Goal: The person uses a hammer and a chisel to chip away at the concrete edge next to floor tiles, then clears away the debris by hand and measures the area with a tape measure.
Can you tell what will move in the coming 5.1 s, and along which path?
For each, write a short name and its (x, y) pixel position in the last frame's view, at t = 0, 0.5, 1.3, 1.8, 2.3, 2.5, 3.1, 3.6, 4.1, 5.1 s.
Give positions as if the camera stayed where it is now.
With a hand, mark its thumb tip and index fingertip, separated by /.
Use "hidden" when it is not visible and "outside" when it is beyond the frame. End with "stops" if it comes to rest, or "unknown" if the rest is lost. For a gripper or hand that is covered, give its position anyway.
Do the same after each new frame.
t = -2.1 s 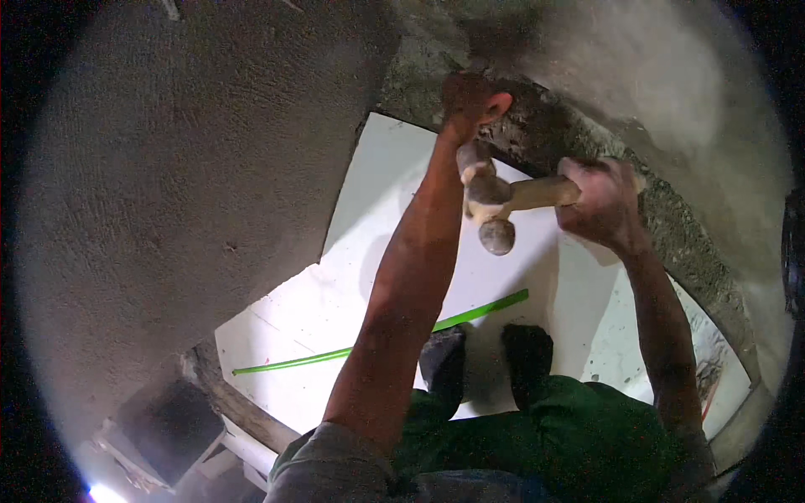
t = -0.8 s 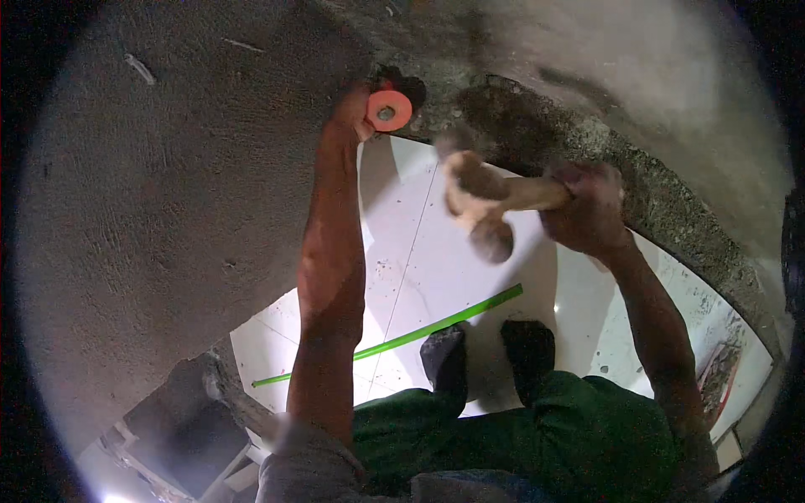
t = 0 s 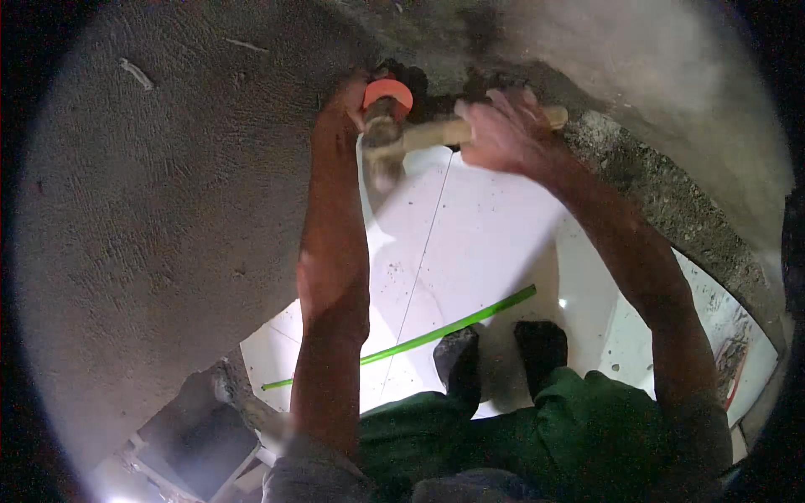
wooden-handled ball-peen hammer: (421, 137) (417, 209) (539, 198) (545, 217) (575, 238) (596, 254) (589, 263) (595, 280) stops
chisel with orange-red hand guard: (387, 96) (387, 99) (442, 114) (453, 117) (503, 146) (480, 127) (460, 258) (459, 304) stops
left hand: (359, 138)/(378, 141) (365, 121)/(382, 125) (447, 88)/(448, 95) (467, 116)/(450, 105) (504, 130)/(503, 112) (503, 130)/(489, 114) (459, 258)/(446, 266) (418, 138)/(400, 119) (455, 92)/(427, 66) (541, 155)/(520, 111)
right hand: (469, 158)/(474, 122) (470, 184)/(460, 147) (570, 195)/(582, 193) (571, 217)/(577, 203) (604, 240)/(615, 238) (617, 245)/(624, 246) (609, 271)/(616, 265) (618, 292)/(624, 280) stops

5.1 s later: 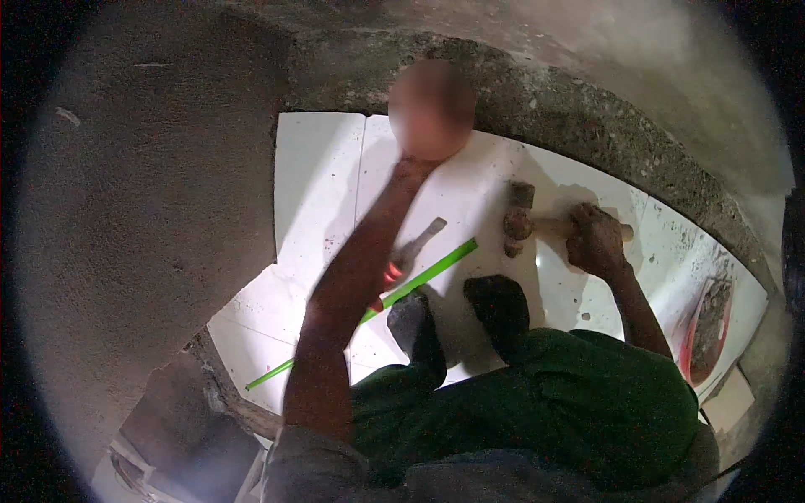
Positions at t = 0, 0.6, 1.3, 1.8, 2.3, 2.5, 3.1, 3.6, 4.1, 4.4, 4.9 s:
left hand: (463, 105)/(434, 65) (395, 119)/(366, 87) (368, 125)/(337, 107) (370, 127)/(340, 108) (368, 128)/(339, 109) (369, 128)/(336, 107) (360, 131)/(317, 122) (363, 132)/(321, 121) (361, 131)/(322, 122) stops
right hand: (576, 240)/(574, 219) (490, 163)/(480, 135) (450, 115)/(443, 104) (493, 129)/(479, 110) (492, 90)/(481, 70) (448, 104)/(439, 81) (341, 104)/(330, 97) (338, 118)/(329, 109) (359, 75)/(350, 56) (365, 73)/(351, 54) (317, 99)/(303, 85)

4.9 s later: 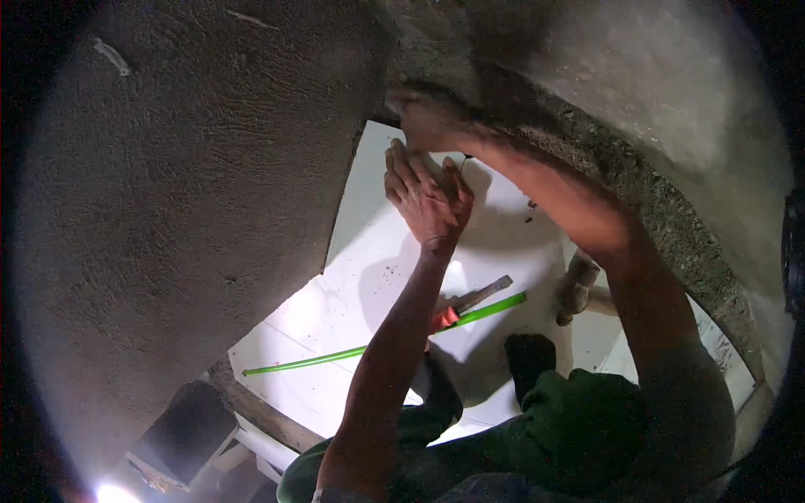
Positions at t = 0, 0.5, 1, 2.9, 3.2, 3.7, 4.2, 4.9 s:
handful of concrete debris: hidden hidden hidden (588, 149) (629, 175) (624, 174) (627, 184) (355, 305)
left hand: (448, 163)/(410, 144) (448, 163)/(410, 146) (448, 164)/(410, 144) (572, 153)/(551, 118) (618, 163)/(601, 137) (615, 152)/(614, 151) (607, 152)/(604, 150) (326, 328)/(332, 311)
right hand: (406, 115)/(393, 94) (474, 108)/(471, 89) (465, 128)/(455, 113) (658, 213)/(678, 216) (634, 179)/(653, 182) (630, 170)/(629, 166) (631, 169)/(617, 156) (354, 282)/(353, 281)

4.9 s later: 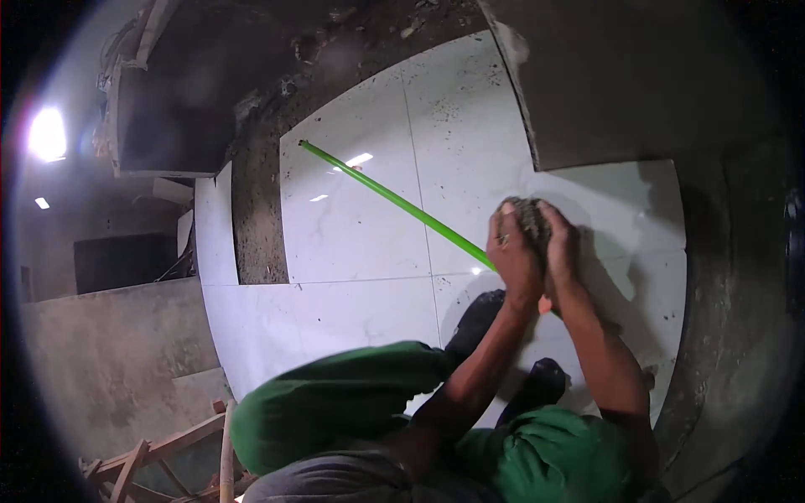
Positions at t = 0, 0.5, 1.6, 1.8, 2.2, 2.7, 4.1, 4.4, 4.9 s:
handful of concrete debris: (531, 223) (452, 37) hidden hidden hidden hidden hidden hidden hidden
left hand: (510, 208)/(521, 203) (368, 34)/(378, 35) (476, 167)/(471, 150) (461, 191)/(460, 178) (446, 214)/(442, 198) (392, 234)/(386, 221) (395, 170)/(394, 163) (426, 176)/(425, 166) (416, 160)/(411, 157)
right hand: (549, 208)/(536, 205) (474, 58)/(465, 51) (678, 279)/(685, 265) (667, 330)/(668, 318) (686, 276)/(687, 265) (690, 271)/(687, 277) (673, 378)/(690, 373) (675, 361)/(686, 353) (662, 412)/(662, 414)

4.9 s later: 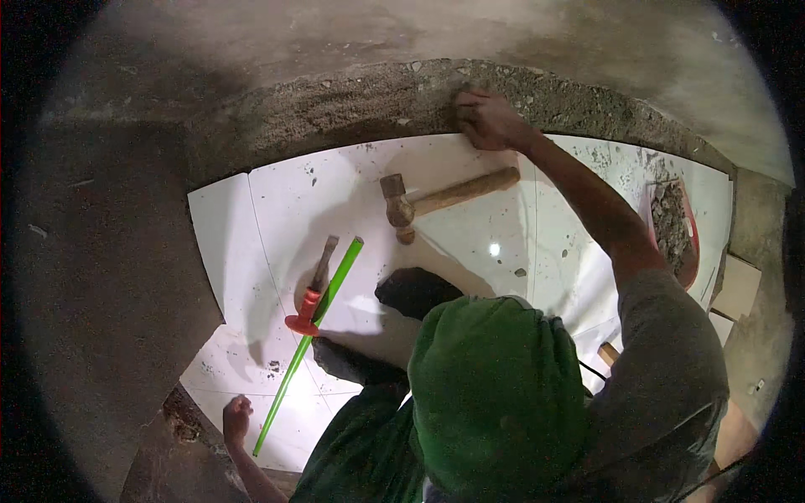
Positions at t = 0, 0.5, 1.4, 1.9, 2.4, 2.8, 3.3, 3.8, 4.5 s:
handful of concrete debris: hidden hidden hidden (504, 79) (542, 90) (491, 81) (428, 78) (319, 367) (177, 375)
left hand: (243, 398)/(244, 396) (209, 372)/(209, 366) (222, 358)/(225, 362) (245, 384)/(246, 382) (247, 376)/(245, 370) (247, 355)/(245, 348) (269, 371)/(268, 367) (335, 392)/(347, 396) (307, 481)/(307, 468)
right hand: (459, 120)/(463, 117) (473, 125)/(479, 121) (440, 119)/(435, 100) (478, 107)/(481, 77) (523, 90)/(539, 78) (473, 82)/(493, 68) (409, 79)/(413, 70) (308, 383)/(315, 375) (193, 372)/(206, 373)

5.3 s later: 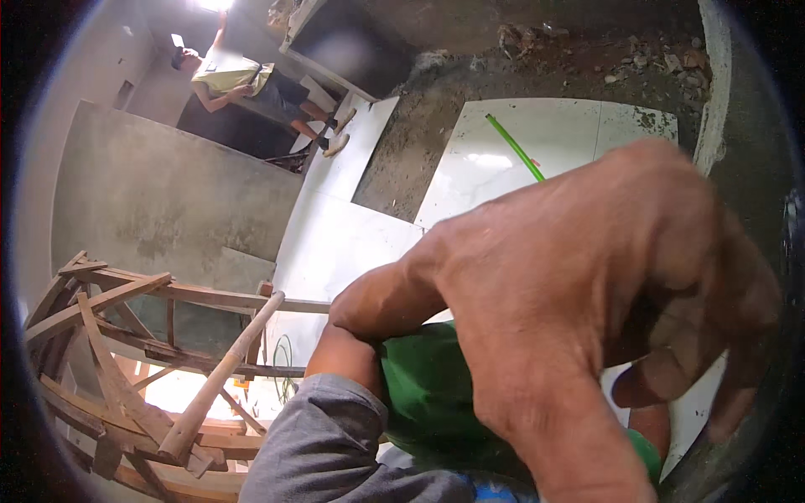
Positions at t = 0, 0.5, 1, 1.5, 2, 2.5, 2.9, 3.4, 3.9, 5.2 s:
left hand: (637, 378)/(631, 365) (655, 140)/(612, 149) (333, 54)/(331, 69) (648, 172)/(643, 191) (678, 311)/(651, 326) (663, 331)/(634, 343) (648, 335)/(621, 345) (675, 320)/(652, 331) (669, 301)/(650, 317) (657, 288)/(641, 307)
right hand: (617, 283)/(613, 288) (622, 293)/(612, 298) (646, 311)/(638, 317) (649, 319)/(641, 324) (657, 318)/(649, 321) (656, 319)/(647, 323) (673, 325)/(664, 325) (673, 344)/(673, 343) stops

